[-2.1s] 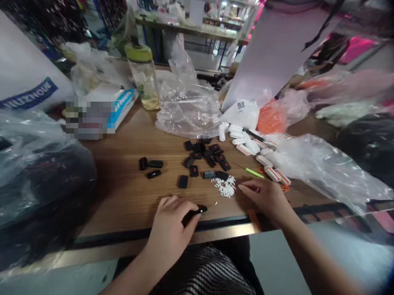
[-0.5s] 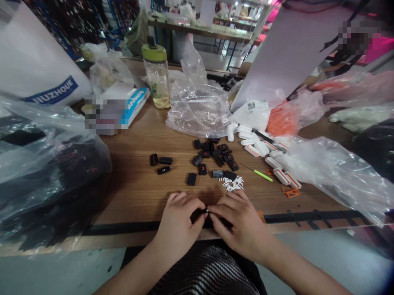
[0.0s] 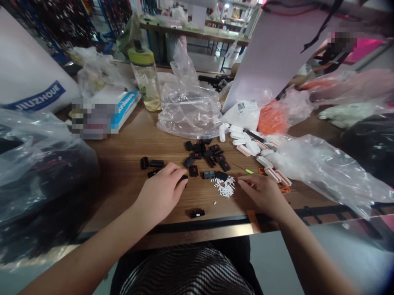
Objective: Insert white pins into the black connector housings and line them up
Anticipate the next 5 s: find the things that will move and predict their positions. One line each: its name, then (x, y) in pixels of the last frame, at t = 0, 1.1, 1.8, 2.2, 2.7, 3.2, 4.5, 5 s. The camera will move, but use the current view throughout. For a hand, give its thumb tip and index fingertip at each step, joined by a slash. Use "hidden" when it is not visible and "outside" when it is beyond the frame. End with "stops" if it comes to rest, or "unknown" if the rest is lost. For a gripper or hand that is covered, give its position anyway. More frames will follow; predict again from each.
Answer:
black connector housing: (183, 178) (193, 196) (193, 197) stops
left hand: (183, 180)/(187, 176) (194, 197)/(199, 193) (195, 200)/(198, 197) stops
right hand: (242, 182)/(238, 184) (242, 184)/(239, 185) (204, 196)/(202, 199) (203, 198)/(200, 199) (203, 197)/(201, 198) (204, 201)/(199, 198) (240, 177)/(236, 179) (227, 182)/(226, 186)

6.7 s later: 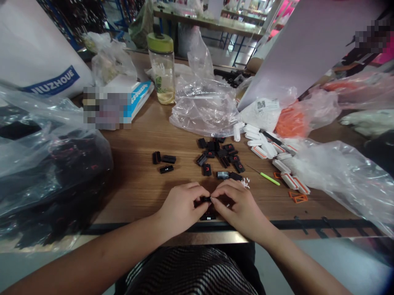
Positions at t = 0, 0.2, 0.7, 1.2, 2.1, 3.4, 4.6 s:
black connector housing: (223, 175) (223, 175) (223, 175) (223, 175) (221, 176) (206, 190) (206, 191)
left hand: (206, 202)/(210, 203) (207, 203)/(209, 203) (207, 202)/(210, 203) (206, 202)/(211, 202) (207, 207)/(210, 203) (203, 192)/(206, 189) (204, 193)/(208, 190)
right hand: (215, 198)/(214, 201) (214, 198)/(214, 202) (213, 196)/(213, 201) (212, 199)/(213, 205) (228, 179)/(224, 177) (251, 180)/(252, 187) (255, 188)/(253, 192)

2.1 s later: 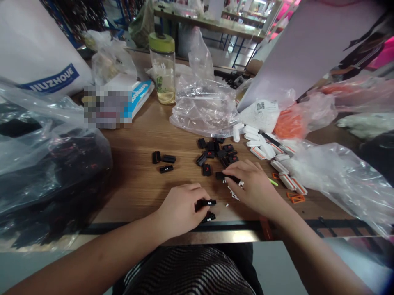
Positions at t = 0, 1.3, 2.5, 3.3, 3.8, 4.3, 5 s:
black connector housing: (221, 176) (206, 190) (206, 191) (203, 192) (204, 192) (207, 192) (207, 192)
left hand: (206, 207)/(209, 203) (203, 192)/(206, 189) (203, 193)/(207, 190) stops
right hand: (227, 180)/(223, 178) (250, 181)/(251, 188) (254, 189)/(252, 192) (211, 193)/(212, 198) (217, 192)/(213, 195) (253, 184)/(253, 190) (256, 187)/(253, 190)

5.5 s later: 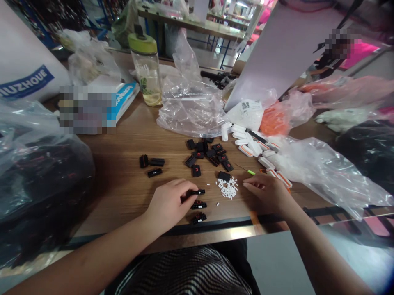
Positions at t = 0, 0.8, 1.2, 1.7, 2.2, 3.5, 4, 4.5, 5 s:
black connector housing: (224, 175) hidden hidden (224, 175) (218, 176) (187, 187) (188, 187) stops
left hand: (194, 195)/(197, 192) (194, 197)/(195, 195) (194, 197)/(195, 194) (192, 199)/(195, 197) (191, 189)/(198, 182) (191, 187)/(193, 184) (189, 189)/(193, 186) (191, 191)/(193, 187) (191, 192)/(192, 188)
right hand: (247, 184)/(245, 186) (201, 191)/(202, 194) (202, 197)/(199, 200) (231, 175)/(228, 174) (220, 180)/(221, 181) (245, 178)/(244, 184) (243, 181)/(241, 183) (201, 185)/(201, 189) (200, 189)/(199, 193)

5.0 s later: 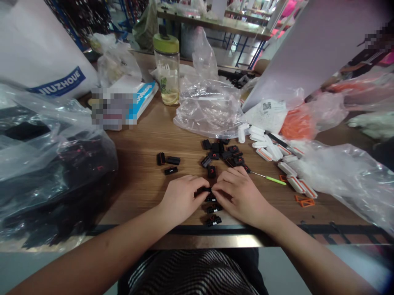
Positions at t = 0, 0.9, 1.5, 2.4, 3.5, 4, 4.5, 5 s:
green-handled pick tool: (274, 180) (274, 180) (274, 180) (274, 180) (274, 177) (293, 169) (289, 160) (246, 176)
right hand: (215, 191)/(214, 195) (250, 180)/(248, 184) (254, 183)/(252, 187) (212, 189)/(214, 193) (280, 182)/(279, 185) (284, 169)/(285, 170) (281, 157)/(275, 164) (242, 171)/(236, 180)

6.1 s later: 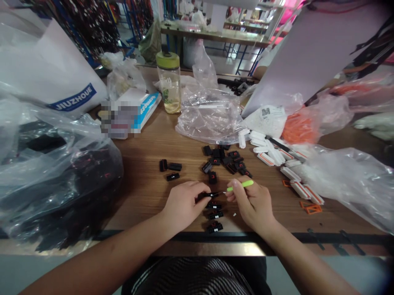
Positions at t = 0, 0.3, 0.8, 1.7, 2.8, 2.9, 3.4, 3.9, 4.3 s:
black connector housing: (208, 195) (208, 195) (208, 195) (200, 184) stops
green-handled pick tool: (238, 186) (239, 185) (240, 184) (255, 198) (249, 199) (248, 198) (246, 203) stops
left hand: (208, 198)/(209, 196) (208, 198)/(209, 196) (208, 198)/(209, 196) (200, 195)/(203, 189) (212, 206)/(217, 203) stops
right hand: (233, 183)/(229, 190) (235, 181)/(229, 190) (235, 180)/(230, 188) (250, 192)/(241, 199) (243, 195)/(237, 200) (243, 195)/(236, 200) (238, 199)/(234, 209) (241, 197)/(234, 204) (241, 199)/(234, 205)

